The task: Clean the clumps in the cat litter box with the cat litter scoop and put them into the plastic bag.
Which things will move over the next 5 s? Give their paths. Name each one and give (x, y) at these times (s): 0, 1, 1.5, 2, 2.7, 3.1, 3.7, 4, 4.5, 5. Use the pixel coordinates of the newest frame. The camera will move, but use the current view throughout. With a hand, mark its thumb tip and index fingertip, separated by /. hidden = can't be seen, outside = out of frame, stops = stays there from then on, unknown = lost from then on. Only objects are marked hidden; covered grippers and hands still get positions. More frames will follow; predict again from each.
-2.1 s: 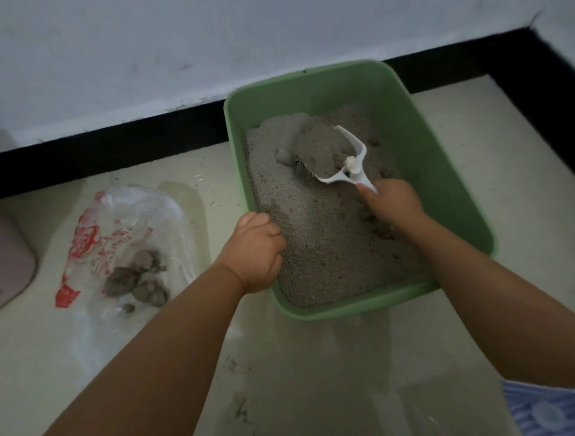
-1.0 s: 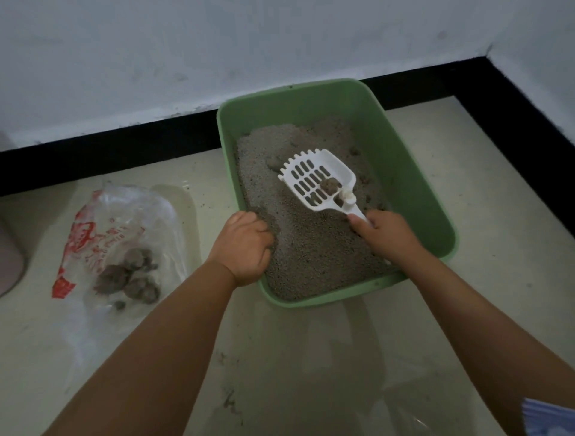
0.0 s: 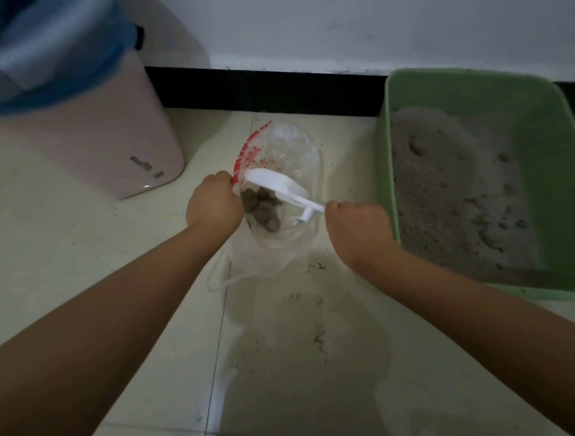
white slotted litter scoop: (289, 192) outside (493, 231) (469, 212) (493, 189) (516, 189) (490, 193) (409, 178) (290, 185) (455, 144)
green litter box: (485, 184) (466, 184) (466, 187) (470, 190) (476, 188) (474, 186) (478, 186) (487, 184) stops
clear plastic bag with red print: (274, 198) (310, 184) (310, 184) (310, 184) (310, 184) (310, 184) (310, 184) (282, 199) (265, 198) (280, 189)
left hand: (225, 187)/(224, 182) (421, 236)/(391, 239) (413, 236)/(393, 233) (410, 237)/(392, 233) (410, 238)/(386, 236) (410, 234)/(388, 238) (394, 220)/(384, 213) (261, 196)/(250, 162) (222, 191)/(213, 168) (302, 200)/(306, 188)
right hand: (332, 215)/(335, 212) outside (508, 241)/(535, 266) (478, 224)/(511, 242) (500, 211)/(517, 237) (516, 212)/(530, 242) (501, 219)/(516, 247) (428, 203)/(448, 229) (327, 201)/(336, 201) (481, 176)/(489, 188)

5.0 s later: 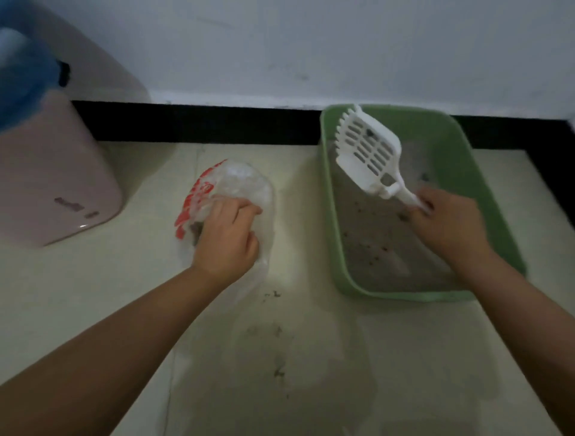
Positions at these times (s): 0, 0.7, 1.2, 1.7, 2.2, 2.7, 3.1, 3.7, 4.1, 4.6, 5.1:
white slotted litter scoop: (380, 171) (450, 226) (406, 204) (420, 198) (420, 206) (427, 213) (412, 211) (238, 223) (385, 186) (453, 250) (383, 211)
green litter box: (413, 205) (403, 210) (410, 214) (407, 212) (411, 214) (410, 214) (411, 209) (411, 209) (411, 209) (401, 204) (407, 214)
clear plastic bag with red print: (229, 220) (229, 220) (229, 220) (229, 220) (229, 220) (229, 220) (229, 220) (224, 235) (220, 220) stops
left hand: (249, 231)/(254, 218) (354, 235)/(339, 244) (353, 235)/(338, 243) (352, 235)/(337, 245) (355, 240)/(338, 247) (352, 240)/(336, 249) (312, 235)/(312, 221) (172, 222)/(165, 201) (259, 224)/(262, 219) (354, 220)/(339, 233) (353, 225)/(335, 238)
right hand: (403, 198)/(412, 207) (463, 240)/(481, 261) (413, 214)/(417, 233) (433, 220)/(437, 240) (434, 226)/(440, 249) (434, 234)/(440, 256) (424, 233)/(427, 259) (283, 237)/(273, 229) (411, 218)/(410, 218) (478, 266)/(493, 283) (386, 224)/(395, 240)

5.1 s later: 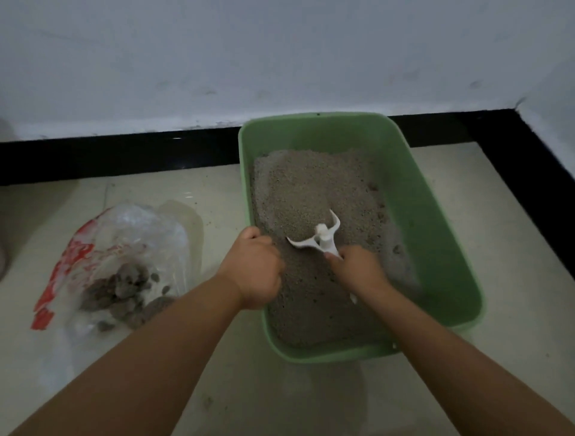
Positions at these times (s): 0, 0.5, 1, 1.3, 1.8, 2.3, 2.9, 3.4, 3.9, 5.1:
white slotted litter scoop: (320, 238) (305, 209) (323, 194) (345, 210) (348, 202) (356, 215) (310, 201) (290, 187) (318, 183) (153, 287)
green litter box: (350, 236) (354, 232) (354, 238) (350, 236) (352, 235) (353, 236) (354, 234) (352, 231) (352, 229) (321, 239)
clear plastic bag with red print: (112, 280) (112, 280) (112, 280) (112, 280) (112, 280) (112, 280) (112, 280) (112, 280) (112, 280) (127, 296)
left hand: (276, 269)/(260, 284) (277, 262)/(271, 273) (273, 273)/(254, 287) (276, 273)/(254, 287) (279, 267)/(265, 270) (275, 270)/(257, 282) (276, 266)/(260, 278) (277, 264)/(266, 279) (274, 269)/(262, 287) (51, 318)/(48, 290)
right hand: (325, 253)/(336, 273) (303, 220)/(309, 238) (329, 217)/(331, 235) (352, 233)/(361, 254) (356, 226)/(362, 247) (368, 236)/(374, 258) (323, 215)/(329, 233) (297, 201)/(306, 215) (323, 205)/(330, 227) (183, 303)/(208, 296)

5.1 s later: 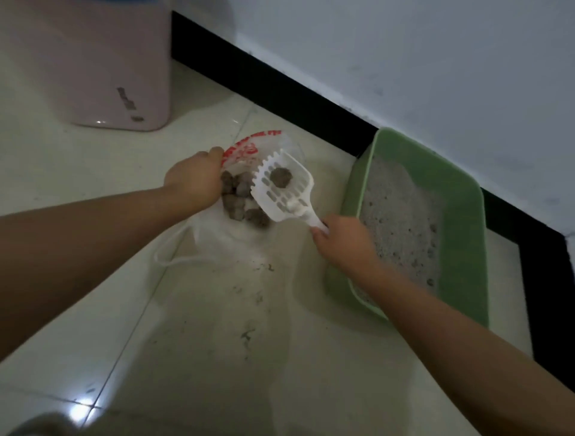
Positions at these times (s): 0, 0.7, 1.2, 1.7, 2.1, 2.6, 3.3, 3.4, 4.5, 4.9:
white slotted litter scoop: (292, 200) (397, 199) (466, 314) (440, 284) (437, 256) (440, 248) (442, 229) (440, 228) (435, 246) (417, 254)
green litter box: (418, 229) (418, 229) (422, 241) (430, 244) (428, 245) (427, 246) (424, 245) (424, 245) (421, 244) (426, 243)
clear plastic bag with red print: (247, 196) (251, 180) stops
left hand: (214, 178)/(215, 159) (308, 205)/(311, 201) (372, 247)/(355, 245) (366, 252)/(343, 250) (366, 252)/(344, 250) (363, 250)/(343, 249) (363, 250)/(343, 249) (363, 249)/(342, 249) (380, 259)/(352, 255) (359, 277)/(339, 275)
right hand: (311, 221)/(319, 228) (404, 237)/(401, 248) (476, 328)/(491, 334) (454, 281)/(437, 306) (430, 283)/(420, 286) (446, 240)/(421, 260) (452, 235)/(436, 250) (446, 243)/(436, 251) (430, 266)/(422, 283) (419, 275)/(414, 292)

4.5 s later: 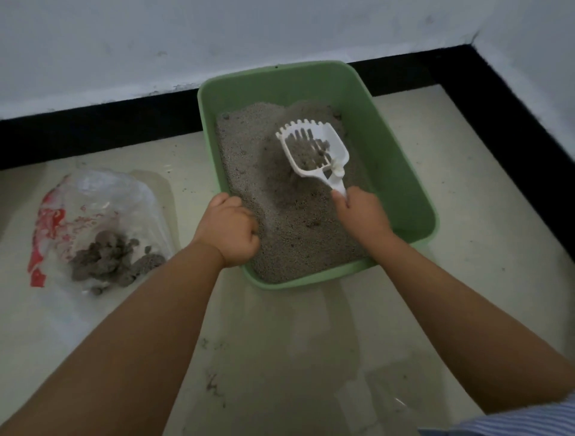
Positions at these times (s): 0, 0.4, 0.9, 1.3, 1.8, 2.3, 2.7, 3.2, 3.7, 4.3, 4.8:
white slotted litter scoop: (325, 165) (312, 189) (256, 186) (112, 254) (210, 175) (377, 210) (375, 167) (328, 128) (331, 128) (336, 127) (333, 122)
clear plastic bag with red print: (101, 245) (101, 245) (120, 249) (120, 250) (99, 242) stops
left hand: (261, 233)/(254, 237) (257, 264)/(241, 275) (97, 250)/(61, 213) (29, 265)/(30, 256) (90, 246)/(95, 224) (239, 236)/(232, 252) (252, 212)/(240, 228) (243, 204)/(229, 219) (236, 208)/(233, 216) (249, 192)/(250, 198) (250, 188)/(248, 199)
right hand: (333, 189)/(340, 209) (326, 209)/(336, 226) (280, 213)/(299, 235) (162, 258)/(156, 247) (244, 206)/(250, 204) (401, 210)/(417, 208) (394, 177)/(417, 190) (332, 140)/(331, 146) (341, 142)/(347, 154) stops

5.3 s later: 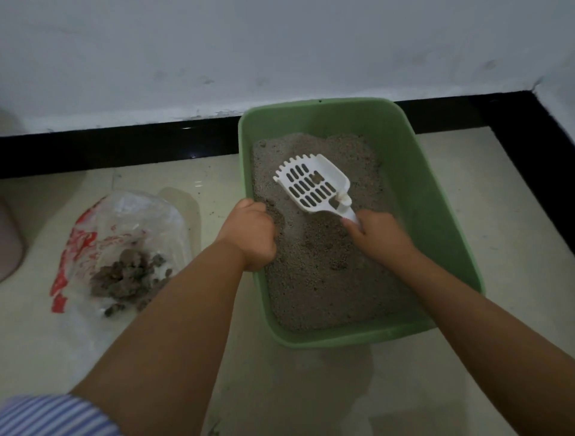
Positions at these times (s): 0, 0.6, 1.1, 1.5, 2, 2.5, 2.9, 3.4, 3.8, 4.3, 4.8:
white slotted litter scoop: (327, 196) (289, 170) (288, 174) (331, 193) (396, 220) (396, 256) (408, 270) (376, 268) (324, 239) (314, 212) (331, 209)
left hand: (275, 232)/(270, 237) (276, 228)/(275, 231) (277, 229)/(274, 234) (274, 231)/(268, 234) (279, 233)/(270, 231) (277, 235)/(277, 227) (278, 234)/(277, 228) (278, 234)/(277, 229) stops
right hand: (342, 216)/(353, 229) (299, 187)/(305, 195) (290, 194)/(299, 205) (340, 218)/(349, 227) (405, 242)/(414, 259) (411, 272)/(432, 287) (428, 282)/(453, 290) (396, 278)/(413, 281) (329, 257)/(333, 266) (316, 224)/(327, 232) (339, 231)/(348, 241)

